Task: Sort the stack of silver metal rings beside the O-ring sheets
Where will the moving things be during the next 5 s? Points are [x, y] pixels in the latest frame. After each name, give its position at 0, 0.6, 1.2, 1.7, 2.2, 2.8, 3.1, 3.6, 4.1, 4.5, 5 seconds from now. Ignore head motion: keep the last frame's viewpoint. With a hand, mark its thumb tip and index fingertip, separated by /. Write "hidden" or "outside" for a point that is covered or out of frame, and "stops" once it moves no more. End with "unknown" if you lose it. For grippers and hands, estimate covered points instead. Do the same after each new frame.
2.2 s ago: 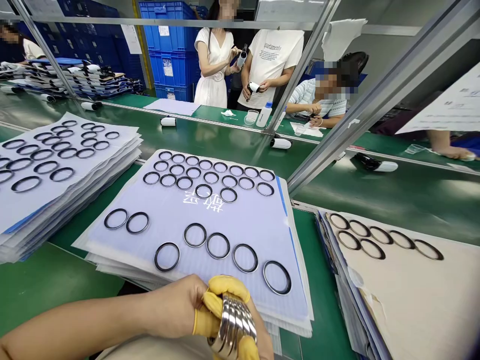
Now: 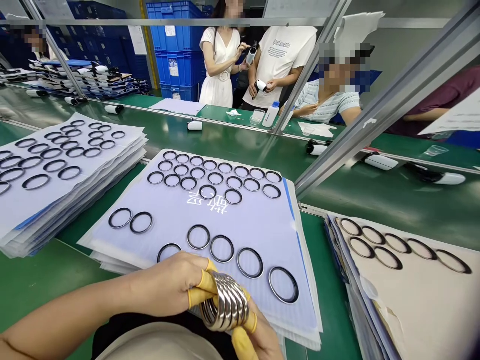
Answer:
stack of silver metal rings: [226, 303] [234, 315] [233, 324] [243, 323] [254, 334] [251, 334] [251, 332] [248, 332] [251, 330] [240, 320] [224, 322]
left hand: [214, 289]/[215, 310] [219, 301]/[210, 316] [205, 354]/outside outside outside [251, 335]/outside [250, 334]/outside [253, 343]/[243, 348] [253, 331]/[239, 341] [238, 309]/[228, 328] [225, 306]/[223, 322]

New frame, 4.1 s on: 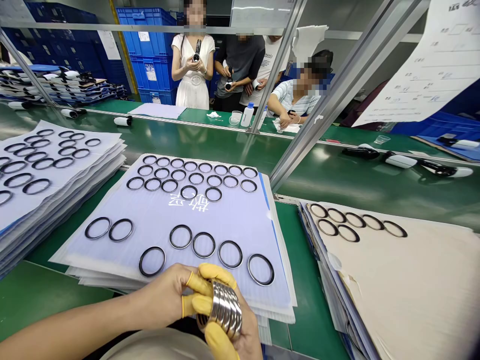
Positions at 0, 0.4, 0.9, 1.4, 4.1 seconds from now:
stack of silver metal rings: [223, 311] [214, 304] [202, 310] [205, 315] [206, 300]
left hand: [224, 311]/[215, 324] [211, 294]/[205, 315] [203, 295]/[201, 310] [165, 326]/[160, 331] [181, 304]/[175, 319]
right hand: [214, 333]/[207, 267] [211, 341]/[194, 295] outside/[165, 333] outside/[167, 342] [187, 331]/[164, 328]

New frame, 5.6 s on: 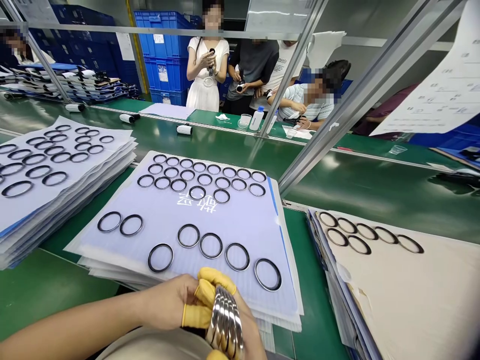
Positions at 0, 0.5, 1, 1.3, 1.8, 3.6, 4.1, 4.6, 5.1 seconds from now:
stack of silver metal rings: [225, 322] [223, 311] [215, 297] [222, 310] [230, 316] [235, 308] [221, 295] [214, 290] [229, 304]
left hand: [221, 327]/[230, 336] [212, 299]/[214, 319] [194, 285]/[189, 302] outside [214, 314]/[228, 351] [212, 314]/[225, 342] [203, 283]/[203, 304] [185, 283]/[179, 294] [203, 347]/[210, 348]
right hand: outside/[204, 276] [213, 344]/[204, 290] [199, 327]/[182, 325] [189, 348]/[182, 312] outside/[204, 279] outside/[209, 265] [210, 331]/[196, 312] unknown

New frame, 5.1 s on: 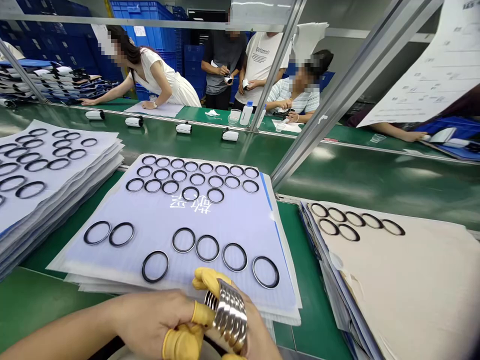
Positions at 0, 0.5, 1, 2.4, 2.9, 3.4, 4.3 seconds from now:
stack of silver metal rings: [229, 314] [209, 331] [195, 334] [247, 200] [232, 209] [246, 219] [185, 197]
left hand: outside [200, 325]/[199, 336] [185, 325]/[194, 340] unknown
right hand: outside/[210, 277] outside/[193, 283] [154, 325]/[161, 275] [245, 200]/[249, 208] [229, 213]/[231, 217] [241, 221]/[240, 217] [175, 216]/[177, 206]

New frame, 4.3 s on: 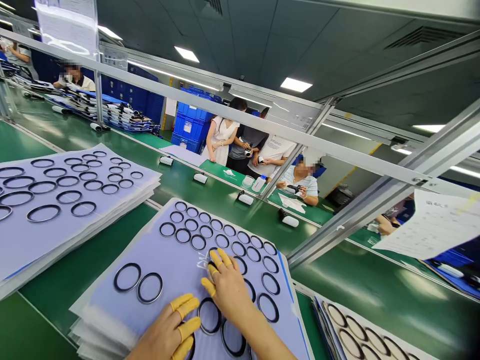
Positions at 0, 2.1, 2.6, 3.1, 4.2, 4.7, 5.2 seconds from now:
silver and black ring: [233, 337] outside outside hidden hidden hidden hidden
silver and black ring: [211, 316] [211, 316] [211, 316] [212, 317] [242, 354] outside hidden
left hand: [186, 329]/[201, 322] outside [271, 355]/outside [213, 336]/[221, 335] [236, 341]/[237, 355] [234, 352]/outside [157, 306]/[166, 301]

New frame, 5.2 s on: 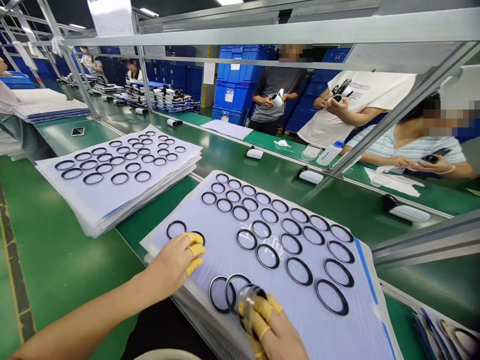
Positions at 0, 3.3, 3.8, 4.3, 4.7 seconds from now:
stack of silver metal rings: [251, 303] outside outside outside outside
left hand: [199, 258]/[207, 256] [254, 345]/[248, 346] outside outside outside

